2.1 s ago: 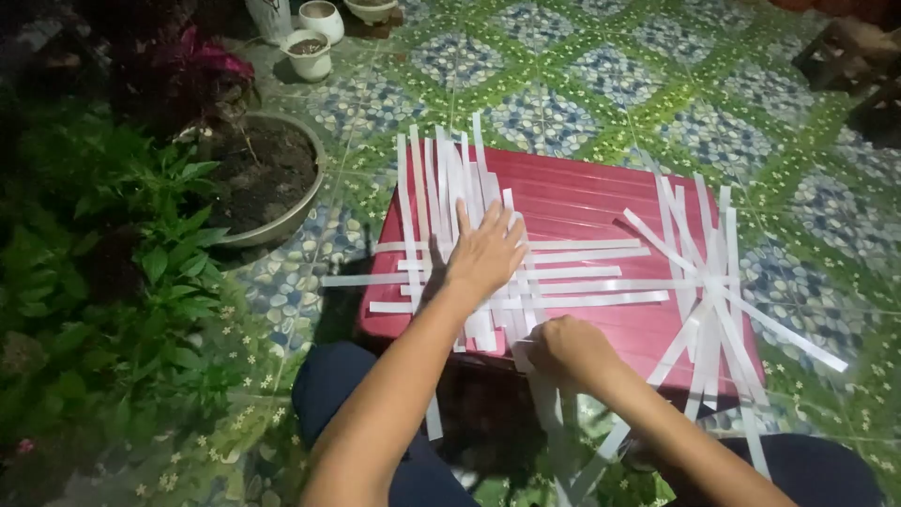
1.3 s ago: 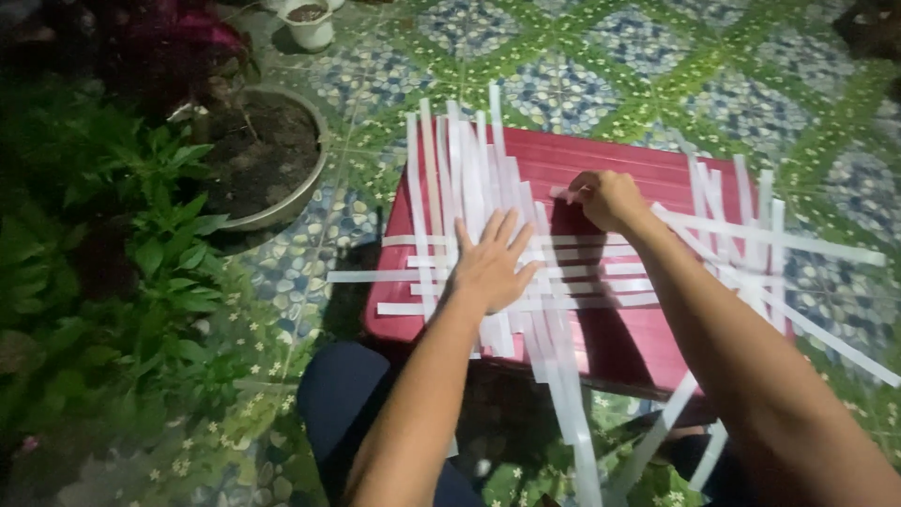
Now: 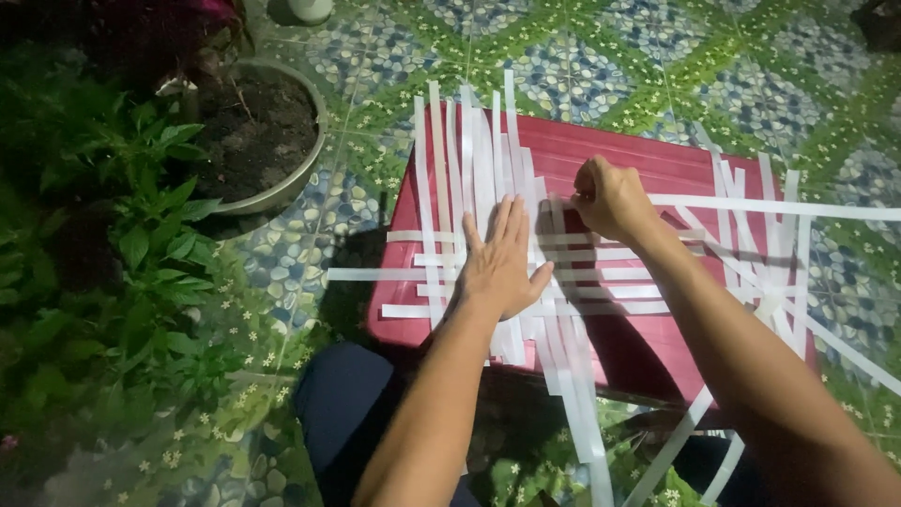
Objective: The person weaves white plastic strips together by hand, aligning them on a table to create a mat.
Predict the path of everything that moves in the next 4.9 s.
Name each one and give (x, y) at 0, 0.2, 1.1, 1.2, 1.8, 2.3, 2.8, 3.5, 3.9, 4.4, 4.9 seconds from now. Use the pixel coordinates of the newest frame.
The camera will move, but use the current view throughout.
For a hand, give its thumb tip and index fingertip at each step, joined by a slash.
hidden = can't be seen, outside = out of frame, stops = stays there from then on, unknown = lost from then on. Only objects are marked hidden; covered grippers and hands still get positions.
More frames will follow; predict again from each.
white plastic strip: (732, 204) (698, 235) (682, 224) (683, 227) (594, 213) (619, 233) (624, 243) (699, 271) (706, 254) (704, 258) (698, 257)
left hand: (554, 261)/(528, 212) (553, 262)/(527, 213) (552, 263)/(534, 214) (551, 265)/(534, 214) (551, 264)/(529, 212) (550, 263)/(527, 211) (551, 263)/(550, 225) (550, 263)/(551, 223) (552, 262)/(551, 225) (552, 262)/(533, 214) (551, 263)/(546, 220)
right hand: (580, 200)/(583, 186) (580, 196)/(587, 187) (546, 178)/(544, 160) (542, 177)/(538, 162) (545, 166)/(544, 160) (565, 179)/(570, 174) (569, 196)/(567, 187) (581, 208)/(561, 196) (562, 208)/(558, 197) (561, 223)/(561, 208) (547, 208)/(556, 177)

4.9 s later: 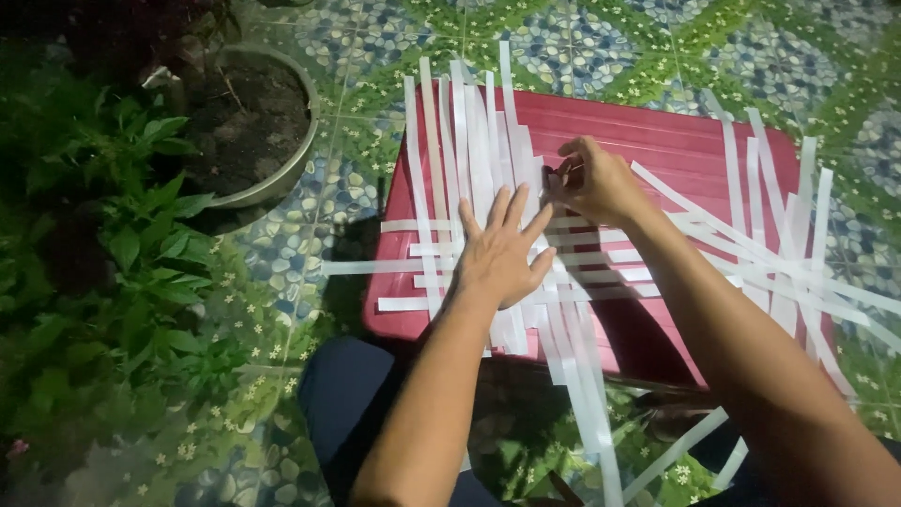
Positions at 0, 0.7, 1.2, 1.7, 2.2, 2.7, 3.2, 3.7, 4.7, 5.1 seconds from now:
white plastic strip: (711, 241) (622, 230) (622, 230) (622, 230) (622, 230) (622, 230) (622, 230) (622, 230) (622, 226) (624, 220)
left hand: (554, 250)/(548, 204) (550, 250)/(545, 225) (545, 256)/(538, 234) (544, 255)/(526, 256) (543, 253)/(509, 279) (529, 266)/(526, 246) (537, 259)/(557, 219) (536, 260)/(556, 212) (547, 250)/(546, 234) (547, 249)/(550, 229)
right hand: (548, 190)/(557, 156) (536, 195)/(528, 114) (539, 193)/(521, 119) (521, 134)/(511, 88) (521, 143)/(512, 140) (516, 153)/(507, 137) (513, 164)/(505, 150) (538, 157)/(524, 118) (540, 195)/(538, 172) (536, 184)/(540, 162)

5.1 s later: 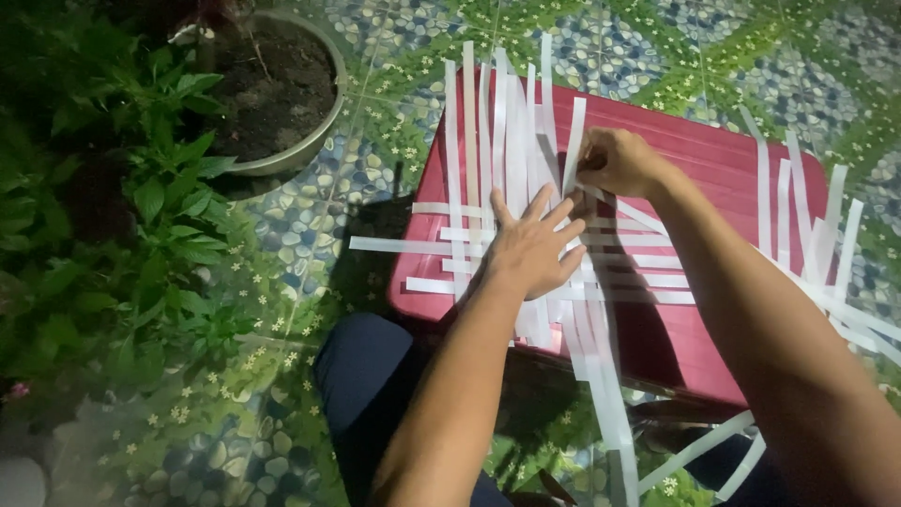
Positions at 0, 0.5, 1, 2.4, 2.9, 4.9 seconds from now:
white plastic strip: (659, 227) (671, 234) (666, 234) (703, 236) (662, 220) (662, 220)
woven mat of white plastic strips: (531, 244) (530, 246) (529, 245) (530, 245) (530, 244) (510, 258)
left hand: (581, 247)/(582, 228) (579, 249)/(584, 226) (580, 249)/(582, 225) (558, 245)/(557, 219) (559, 244)/(561, 218) (552, 261)/(531, 215)
right hand: (570, 182)/(575, 161) (576, 192)/(571, 174) (578, 193)/(572, 179) (557, 181)/(552, 170) (560, 166)/(546, 130) unknown

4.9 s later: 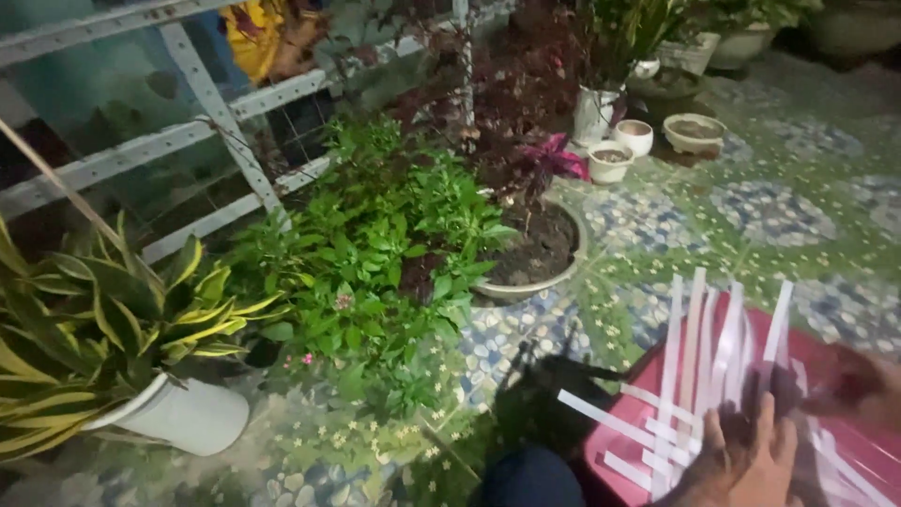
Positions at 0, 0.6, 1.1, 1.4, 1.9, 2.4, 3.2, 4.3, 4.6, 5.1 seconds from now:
woven mat of white plastic strips: (739, 458) (785, 469) (803, 487) (790, 479) (793, 476) (789, 472) stops
left hand: (793, 488)/(780, 428) (855, 500)/(862, 423) outside/(854, 433) outside/(849, 429) (850, 503)/(846, 427) (849, 501)/(843, 424) (844, 499)/(840, 422) (834, 497)/(836, 422) (841, 499)/(838, 422) (840, 496)/(830, 416)

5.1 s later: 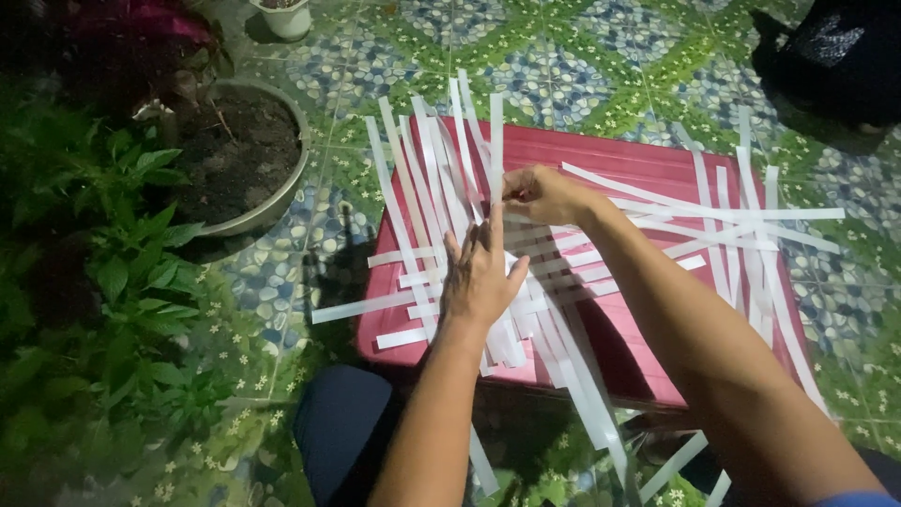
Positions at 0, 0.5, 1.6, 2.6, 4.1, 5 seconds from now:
white plastic strip: (662, 211) (659, 203) (615, 187) (561, 172) (573, 177) (590, 197)
left hand: (523, 259)/(493, 204) (520, 261)/(482, 204) (506, 259)/(465, 215) (500, 243)/(469, 221) (491, 244)/(463, 221) (494, 244)/(463, 214)
right hand: (511, 214)/(500, 208) (506, 223)/(490, 172) (505, 227)/(491, 158) (555, 178)/(552, 172) (545, 200)/(535, 183) (538, 209)/(528, 204)

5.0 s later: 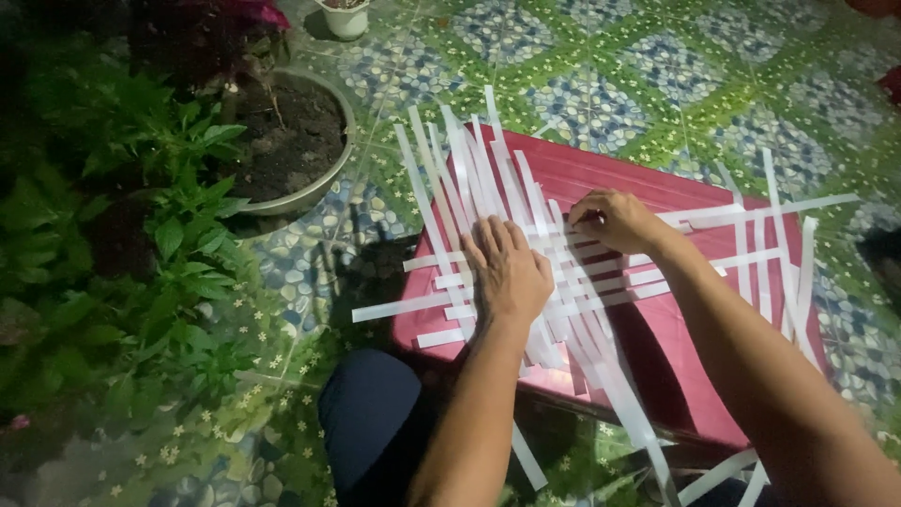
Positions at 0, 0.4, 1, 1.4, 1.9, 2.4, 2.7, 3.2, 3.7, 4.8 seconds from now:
left hand: (532, 255)/(505, 222) (520, 260)/(479, 215) (518, 262)/(485, 234) (519, 260)/(476, 226) (522, 256)/(479, 225) (496, 264)/(482, 238) (499, 257)/(487, 248) (499, 256)/(482, 236) (501, 257)/(480, 232) (500, 260)/(478, 225)
right hand: (575, 227)/(566, 222) (578, 227)/(570, 220) (579, 232)/(576, 222) (588, 227)/(592, 216) (550, 210)/(549, 196) (482, 195)/(489, 179) (484, 209)/(484, 190) (502, 216)/(490, 201) (503, 216)/(498, 206) (516, 222)/(511, 218)

